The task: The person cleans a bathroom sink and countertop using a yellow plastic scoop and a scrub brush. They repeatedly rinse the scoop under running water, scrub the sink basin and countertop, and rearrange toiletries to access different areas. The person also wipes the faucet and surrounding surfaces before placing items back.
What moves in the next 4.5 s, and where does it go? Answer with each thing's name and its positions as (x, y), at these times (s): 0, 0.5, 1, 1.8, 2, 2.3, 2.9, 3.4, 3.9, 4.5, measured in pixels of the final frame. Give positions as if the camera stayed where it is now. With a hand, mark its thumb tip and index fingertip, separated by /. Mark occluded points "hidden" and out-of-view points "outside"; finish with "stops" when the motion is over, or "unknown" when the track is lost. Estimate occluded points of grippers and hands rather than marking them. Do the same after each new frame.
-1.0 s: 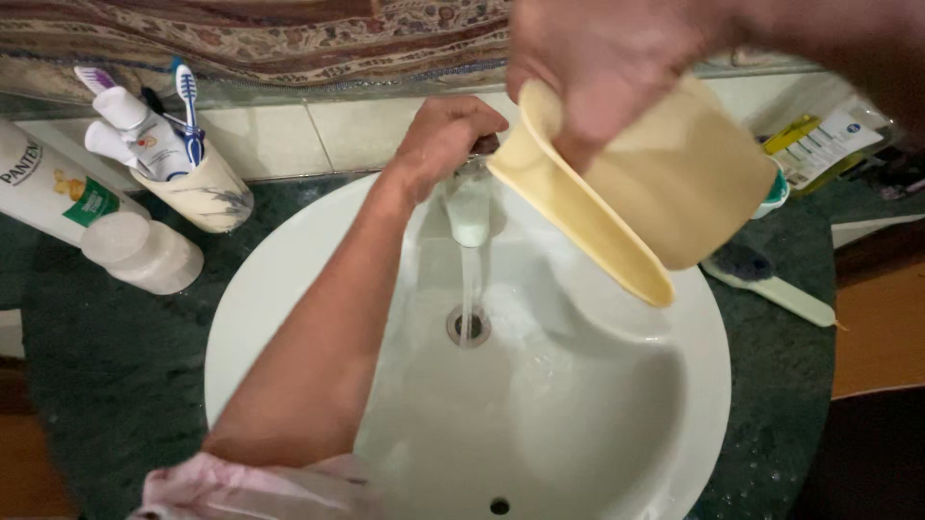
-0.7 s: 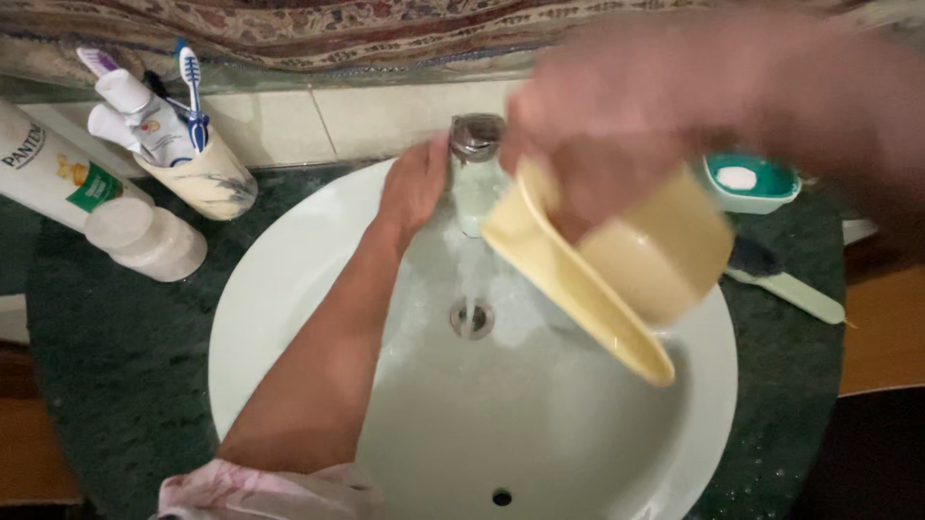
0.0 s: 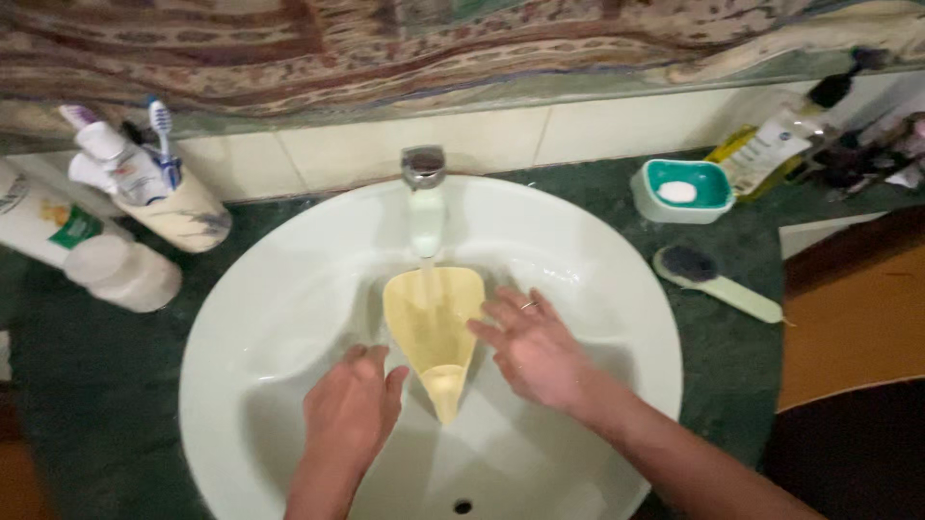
yellow plastic scoop: (435, 329) (435, 329) (435, 329) (435, 329) (435, 329) (435, 329) (435, 329) (455, 322) (580, 389) (578, 295)
mint and teal soap dish with soap: (684, 191) (684, 191) (677, 187) (573, 400) (545, 408) (566, 399) (559, 218) (618, 233) stops
left hand: (401, 376)/(387, 353) (647, 247)/(619, 210) (634, 204)/(600, 191) (542, 390)/(482, 346) (512, 411)/(466, 371) (496, 406)/(473, 383) (489, 444)/(464, 419) (443, 412)/(444, 387) (456, 298)/(420, 246) (431, 217)/(429, 158)
right hand: (510, 357)/(481, 327) (728, 261)/(732, 243) (686, 227)/(643, 150) (562, 359)/(522, 367) (538, 362)/(500, 371) (550, 371)/(521, 338) (541, 248)/(532, 173) (464, 374)/(470, 355) (599, 369)/(587, 339) (609, 269)/(560, 224)

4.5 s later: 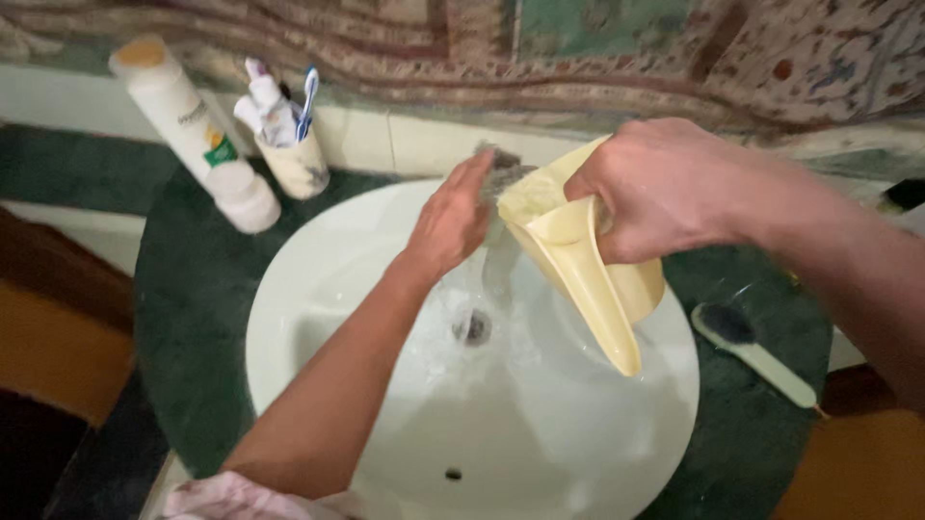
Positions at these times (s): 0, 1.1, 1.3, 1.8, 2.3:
yellow plastic scoop: (581, 253) (636, 499) (719, 440) (607, 415) (487, 321)
left hand: (477, 209)/(487, 162) (515, 428)/(500, 417) (533, 398)/(492, 416) (504, 397)/(487, 384) (465, 386)/(451, 346)
right hand: (608, 245)/(579, 212) (628, 478)/(615, 454) (700, 425)/(675, 409) (571, 402)/(565, 389) (517, 366)/(509, 351)

